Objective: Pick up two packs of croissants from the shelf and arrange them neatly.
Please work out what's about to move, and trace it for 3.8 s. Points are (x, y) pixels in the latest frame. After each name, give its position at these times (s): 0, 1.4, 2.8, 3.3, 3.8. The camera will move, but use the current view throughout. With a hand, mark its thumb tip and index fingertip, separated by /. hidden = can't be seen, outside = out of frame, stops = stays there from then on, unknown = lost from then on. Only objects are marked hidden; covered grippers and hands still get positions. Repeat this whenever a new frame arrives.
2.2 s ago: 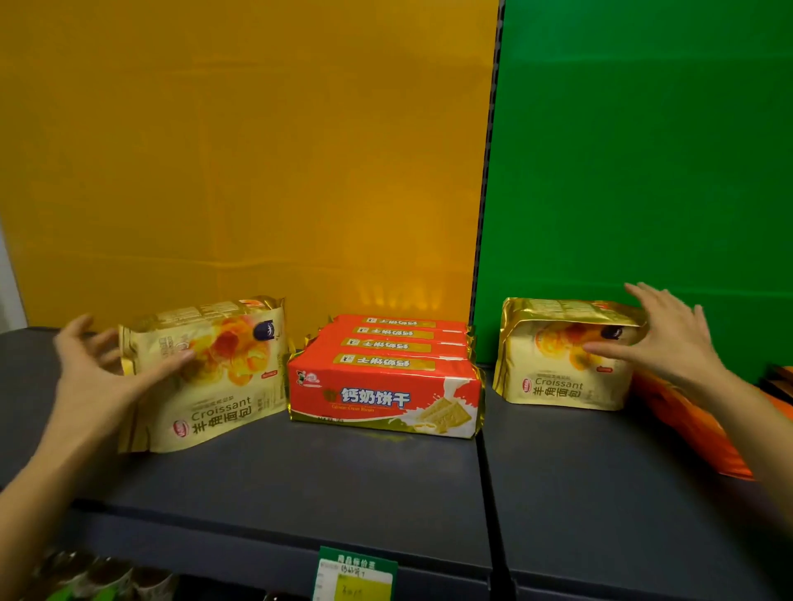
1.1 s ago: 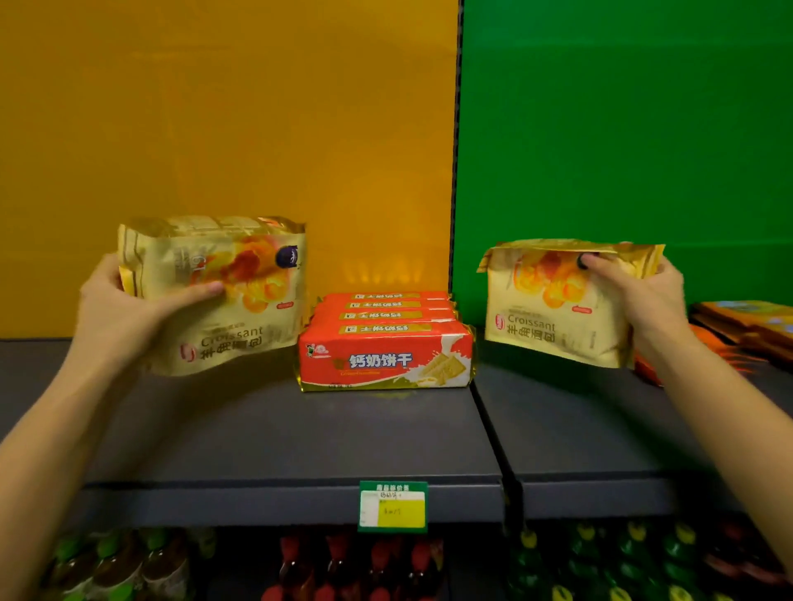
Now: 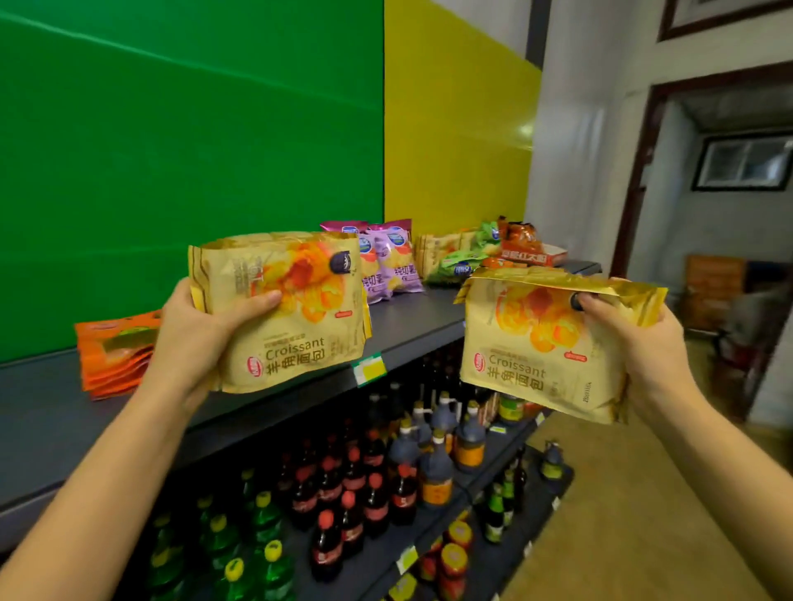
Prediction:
gold croissant pack: (283, 310) (506, 241) (478, 218) (480, 224) (479, 225)
gold croissant pack: (555, 343) (620, 243) (532, 228) (532, 232) (538, 234)
left hand: (278, 293)/(243, 270) (517, 232)/(502, 226) (489, 207)/(470, 205) (488, 214)/(477, 210) (494, 214)/(468, 211)
right hand: (584, 297)/(592, 280) (629, 224)/(640, 219) (525, 222)/(530, 210) (527, 232)/(530, 218) (535, 234)/(536, 221)

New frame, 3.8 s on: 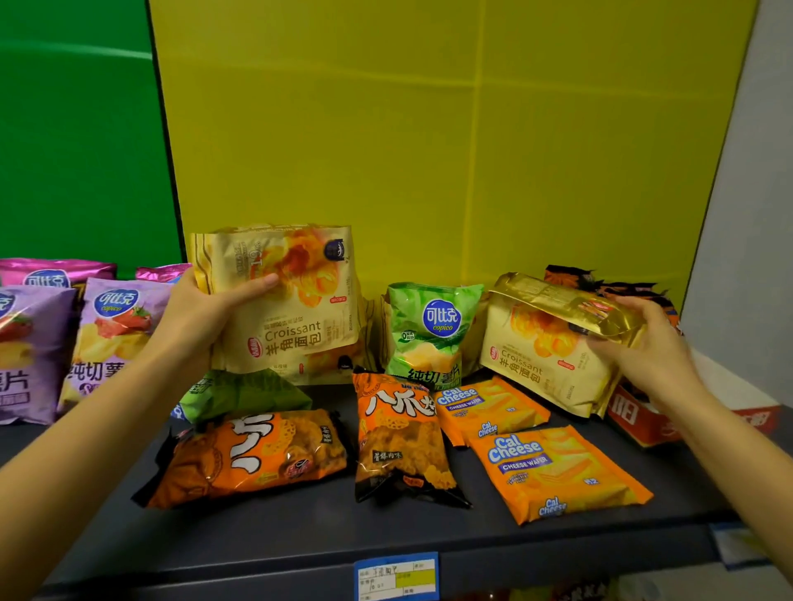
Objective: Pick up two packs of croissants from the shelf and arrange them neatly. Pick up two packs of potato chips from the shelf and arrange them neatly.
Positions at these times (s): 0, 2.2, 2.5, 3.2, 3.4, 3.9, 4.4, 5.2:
gold croissant pack: (279, 299) (318, 357) stops
gold croissant pack: (558, 344) (405, 352) stops
green potato chip bag: (242, 397) (242, 397) (185, 405) (172, 364) (161, 325) outside outside outside
green potato chip bag: (430, 333) (428, 333) (426, 334) (419, 327) (426, 299) (297, 252) (5, 428) (20, 427)
lilac potato chip bag: (114, 341) (114, 341) (114, 341) (114, 341) (114, 341) (114, 341) (105, 344) (96, 347)
right hand: (586, 337)/(614, 296) (450, 329)/(448, 273) (439, 333)/(449, 284) (420, 308)/(434, 286) (429, 275)/(446, 253) (301, 198)/(334, 179) outside/(82, 337) (0, 420)/(104, 369)

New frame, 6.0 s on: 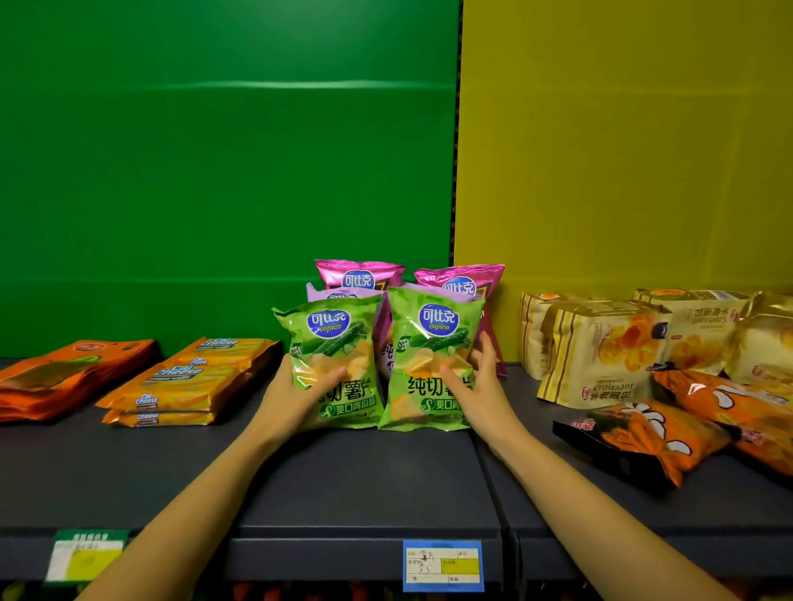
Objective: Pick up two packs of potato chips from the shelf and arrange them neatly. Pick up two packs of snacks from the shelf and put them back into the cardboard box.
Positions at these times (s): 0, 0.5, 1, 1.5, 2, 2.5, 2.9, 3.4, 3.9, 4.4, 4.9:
green potato chip bag: (430, 358) (456, 361) (439, 362) (434, 361) (438, 366) (429, 363) stops
orange and black snack bag: (647, 439) (647, 439) (647, 439) (647, 439) (647, 439) (647, 439) (647, 439) (651, 444) (641, 450) (748, 353) outside
orange and black snack bag: (737, 415) (737, 415) (737, 415) (737, 415) (737, 415) (737, 415) (737, 415) (735, 421) (730, 428) outside outside
left hand: (350, 370)/(330, 346) (336, 391)/(314, 356) (349, 389)/(314, 353) (344, 389)/(321, 361) (340, 386)/(312, 355) (340, 377)/(338, 361) (628, 399)/(588, 390) (729, 458)/(621, 420) (688, 502)/(620, 434) outside/(696, 326) outside
right hand: (439, 366)/(478, 327) (449, 367)/(495, 327) (422, 380)/(468, 342) (424, 376)/(448, 345) (436, 366)/(471, 345) (489, 400)/(506, 346) (760, 367)/(732, 348) (776, 418)/(785, 408) (766, 441)/(764, 445) outside outside

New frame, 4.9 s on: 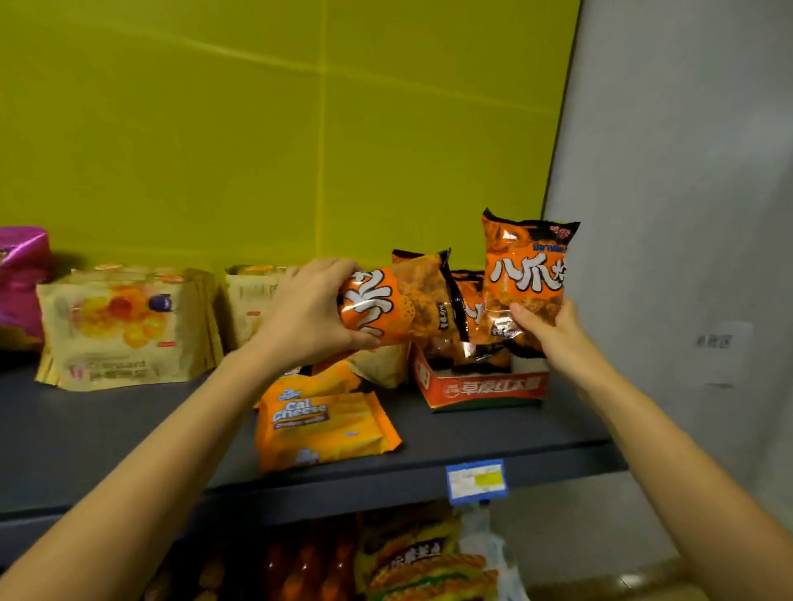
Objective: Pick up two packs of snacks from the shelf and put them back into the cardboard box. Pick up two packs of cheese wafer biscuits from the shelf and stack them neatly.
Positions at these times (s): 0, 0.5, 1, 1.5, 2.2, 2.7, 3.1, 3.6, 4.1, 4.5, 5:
orange and black snack bag: (394, 305) (459, 302) (467, 309) (454, 304) (469, 309) (464, 304) (460, 329) stops
orange and black snack bag: (524, 283) (504, 305) (516, 292) (516, 292) (512, 323) (520, 318) (513, 324) (525, 319) (519, 324) stops
orange Cal Cheese wafer pack: (310, 383) (310, 383) (310, 383) (310, 383) (310, 383) (310, 383) (310, 383) (310, 383) (310, 383) (304, 372) (273, 368)
left hand: (383, 343)/(361, 279) (450, 334)/(432, 272) (459, 331)/(457, 276) (470, 320)/(437, 318) (481, 331)/(438, 294) (478, 324)/(441, 290) (471, 351)/(438, 339) (433, 331)/(411, 349) (295, 359)/(249, 412) (314, 373)/(276, 376) (263, 374)/(224, 359)
right hand: (510, 300)/(536, 288) (496, 331)/(511, 308) (469, 330)/(468, 271) (462, 315)/(466, 307) (496, 347)/(512, 321) (506, 343)/(527, 320) (505, 348)/(530, 318) (515, 322)/(531, 295) (339, 408)/(378, 403) (314, 416)/(359, 391) (319, 418)/(349, 385)

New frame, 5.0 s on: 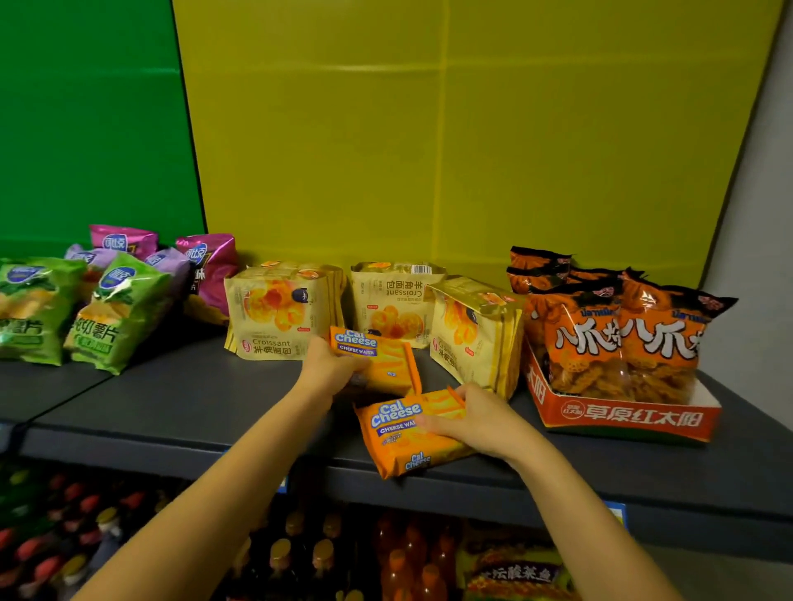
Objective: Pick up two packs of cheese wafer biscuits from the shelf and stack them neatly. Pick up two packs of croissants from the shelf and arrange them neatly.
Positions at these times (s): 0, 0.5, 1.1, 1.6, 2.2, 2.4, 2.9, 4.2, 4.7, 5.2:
orange Cal Cheese wafer pack: (375, 362) (292, 367) outside outside outside outside outside outside outside outside
orange Cal Cheese wafer pack: (415, 431) (416, 446) (290, 360) outside outside outside outside (45, 286) stops
left hand: (371, 364)/(343, 347) (284, 368)/(237, 349) outside outside outside outside outside outside outside outside
right hand: (414, 415)/(449, 386) (403, 450)/(448, 387) (292, 336)/(316, 315) outside/(11, 345) outside outside outside/(15, 249) (4, 283)/(19, 295) outside outside

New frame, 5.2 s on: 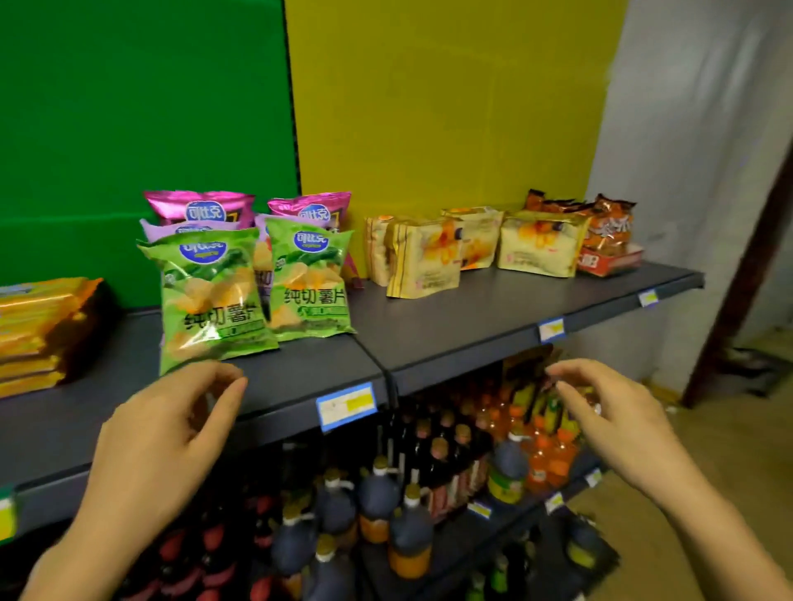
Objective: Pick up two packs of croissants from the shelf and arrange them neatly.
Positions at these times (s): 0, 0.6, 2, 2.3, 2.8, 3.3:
gold croissant pack: (424, 258) (424, 258) (424, 258) (424, 259) (416, 260) (405, 265)
gold croissant pack: (541, 243) (541, 243) (522, 256) (499, 261) (466, 257) (467, 258)
left hand: (244, 384)/(244, 392) (505, 413)/(496, 413) (450, 276)/(425, 276) (447, 270)/(406, 262) (437, 272)/(404, 259) (420, 279)/(377, 264)
right hand: (554, 389)/(541, 375) (732, 420)/(728, 417) (561, 243)/(569, 234) (543, 249)/(541, 233) (504, 245)/(506, 233) (506, 244)/(519, 236)

